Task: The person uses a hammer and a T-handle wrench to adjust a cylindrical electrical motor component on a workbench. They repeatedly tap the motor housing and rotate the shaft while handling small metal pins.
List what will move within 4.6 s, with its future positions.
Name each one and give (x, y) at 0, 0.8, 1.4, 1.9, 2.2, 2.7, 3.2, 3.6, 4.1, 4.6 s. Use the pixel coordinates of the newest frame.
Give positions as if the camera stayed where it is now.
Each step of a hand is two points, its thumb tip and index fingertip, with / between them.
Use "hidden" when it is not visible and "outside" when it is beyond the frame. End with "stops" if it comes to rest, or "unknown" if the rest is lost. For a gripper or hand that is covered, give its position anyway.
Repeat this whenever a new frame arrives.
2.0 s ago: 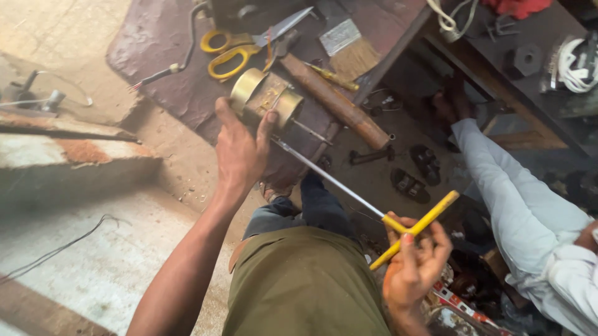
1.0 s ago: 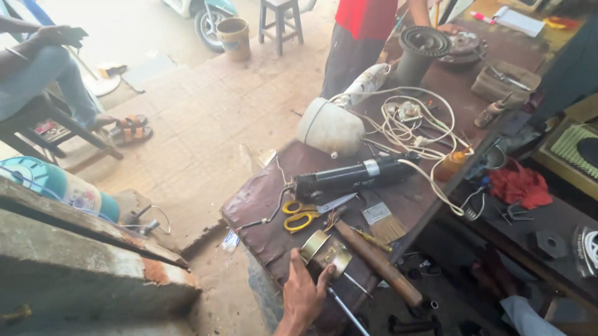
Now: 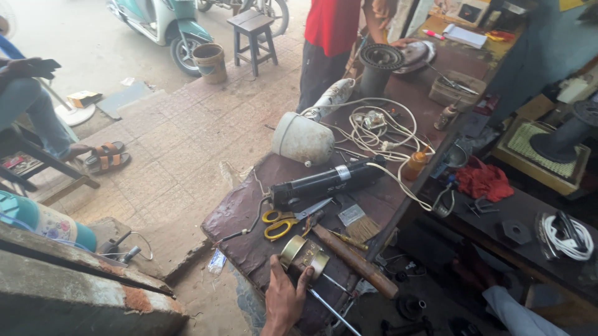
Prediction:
yellow T-handle wrench: (352, 329) (346, 334) outside outside outside outside outside (401, 232) (381, 210) (381, 212)
left hand: (308, 269)/(274, 255) (303, 273)/(270, 258) (307, 274)/(272, 259) (297, 270)/(266, 258) (296, 268)/(265, 257) (297, 269)/(266, 257) (293, 276)/(265, 255) (304, 277)/(268, 252) (311, 291)/(286, 244) (313, 285)/(285, 243)
right hand: (438, 257)/(441, 248) (440, 254)/(443, 249) (431, 321)/(429, 318) outside outside outside outside (408, 246)/(402, 225) (403, 222)/(386, 209) (335, 296)/(339, 290)

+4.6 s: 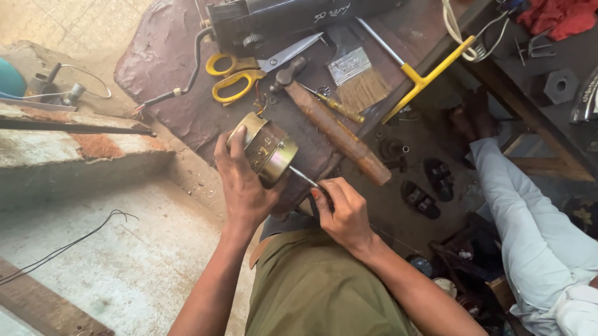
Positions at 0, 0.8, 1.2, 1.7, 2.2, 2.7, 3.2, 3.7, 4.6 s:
brass-colored cylindrical electric motor: (263, 148) (263, 149) (262, 142) (257, 147) (242, 152) (270, 157) (261, 167) (257, 181) (265, 186)
wooden-handled ball-peen hammer: (332, 127) (332, 127) (332, 127) (315, 127) (364, 157) (342, 254) (355, 253) (346, 254) (339, 308)
left hand: (285, 175)/(239, 128) (284, 175)/(241, 129) (285, 169)/(241, 125) (256, 155)/(244, 131) (274, 150)/(212, 130) (281, 155)/(253, 144) (283, 176)/(234, 143) (294, 205)/(227, 156) (299, 214)/(242, 161)
right hand: (312, 191)/(318, 184) (312, 192)/(317, 190) (312, 182)/(313, 188) (318, 186)/(330, 172) (361, 200)/(366, 177) (347, 253)/(348, 234) (360, 254)/(357, 240) (355, 257)/(359, 249) (359, 260)/(352, 233)

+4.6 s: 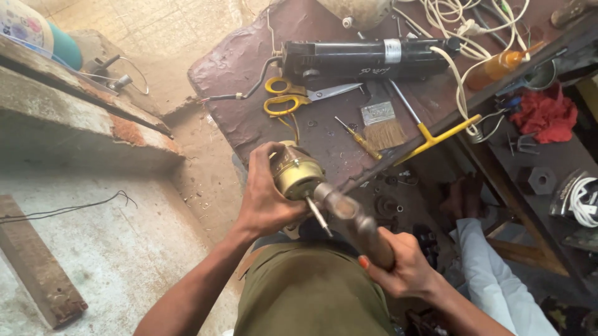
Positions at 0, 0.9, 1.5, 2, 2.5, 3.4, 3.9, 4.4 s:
brass-colored cylindrical electric motor: (294, 171) (258, 155) (296, 161) (297, 163) (285, 164) (285, 207) (286, 205) (279, 196)
wooden-handled ball-peen hammer: (370, 239) (373, 141) (373, 141) (373, 141) (385, 171) (374, 271) (368, 247) (361, 261)
left hand: (317, 203)/(280, 145) (261, 183)/(254, 132) (293, 185)/(284, 138) (289, 187)/(287, 141) (296, 176)/(302, 156) (255, 167)/(289, 170) (258, 169)/(291, 171) (248, 165)/(281, 163)
right hand: (361, 258)/(359, 233) (306, 207)/(313, 201) (336, 199)/(337, 199) (332, 199)/(329, 207) (366, 163)/(377, 129) (367, 270)/(372, 268) (367, 265)/(371, 259) (361, 281)/(358, 263)

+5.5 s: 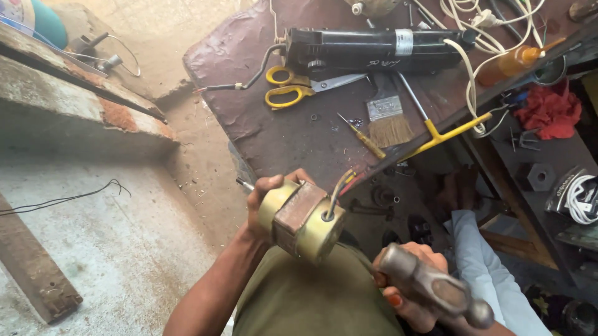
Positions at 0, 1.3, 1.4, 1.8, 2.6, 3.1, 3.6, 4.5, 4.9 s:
brass-colored cylindrical electric motor: (299, 218) (286, 195) (284, 192) (274, 148) (299, 138) stops
wooden-handled ball-peen hammer: (425, 285) (378, 271) (354, 255) (394, 134) (398, 118) stops
left hand: (277, 174)/(315, 189) (255, 157)/(292, 166) (250, 156)/(285, 161) (303, 146)/(263, 124) (304, 160)/(281, 110) (307, 158)/(279, 107) (303, 158)/(277, 109) (298, 161)/(279, 108) (292, 164)/(291, 107)
right hand: (388, 291)/(390, 281) (353, 279)/(355, 263) (351, 277)/(355, 261) (375, 138)/(386, 114) (325, 191)/(331, 188) (329, 182)/(332, 184) (332, 181)/(326, 193) (334, 176)/(334, 198) (337, 186)/(330, 200)

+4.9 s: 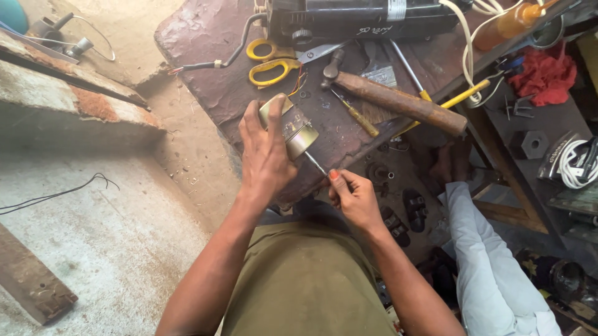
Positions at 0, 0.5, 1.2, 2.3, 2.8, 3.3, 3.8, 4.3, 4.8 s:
brass-colored cylindrical electric motor: (289, 127) (288, 124) (294, 126) (299, 121) (296, 120) stops
yellow T-handle wrench: (421, 91) (421, 91) (424, 92) (406, 235) (402, 232) (413, 240) (404, 236) (400, 234) (396, 224)
wooden-handled ball-peen hammer: (393, 101) (387, 94) (334, 133) stops
left hand: (286, 154)/(281, 94) (315, 141)/(283, 96) (320, 143)/(290, 100) (320, 142)/(298, 96) (316, 144)/(297, 95) (317, 143)/(297, 94) (315, 143)/(297, 96) stops
right hand: (334, 174)/(326, 189) (424, 125)/(450, 99) (434, 107)/(440, 103) (413, 244)/(400, 223) (412, 244)/(397, 224) (419, 246)/(404, 224) (409, 246)/(397, 225) (394, 245)/(390, 217) (398, 237)/(403, 211)

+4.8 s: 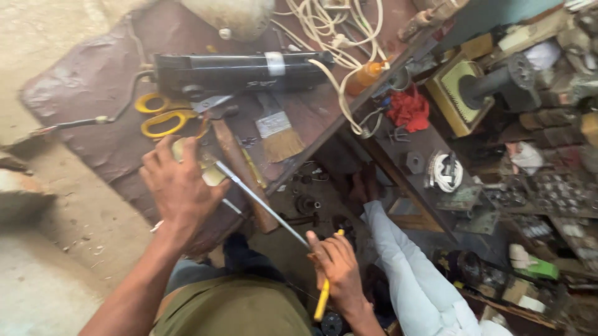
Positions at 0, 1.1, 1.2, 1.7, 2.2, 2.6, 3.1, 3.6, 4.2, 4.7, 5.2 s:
brass-colored cylindrical electric motor: (199, 162) (203, 159) (205, 159) (206, 158) (208, 157) (199, 156) (199, 160) (194, 167) (203, 157) (208, 157) (210, 154)
yellow T-handle wrench: (309, 246) (322, 252) (325, 251) (316, 252) (328, 243) (321, 242) (318, 249) (335, 252) (303, 276) (294, 283) (287, 286)
left hand: (226, 181)/(194, 139) (231, 177)/(197, 137) (231, 178)/(198, 136) (234, 176)/(200, 135) (235, 176)/(201, 132) (227, 176)/(192, 132) (223, 181)/(188, 135) (208, 207)/(159, 177) (207, 164)/(167, 167) (219, 160)/(171, 166) (219, 161)/(174, 161)
right hand: (316, 259)/(313, 234) (336, 272)/(363, 244) (338, 269)/(352, 251) (379, 279)/(337, 264) (340, 262)/(351, 248) (346, 274)/(339, 246) (325, 263)/(329, 247) (347, 266)/(345, 255) (314, 289)/(313, 277) (304, 297)/(304, 284) (293, 303)/(297, 292)

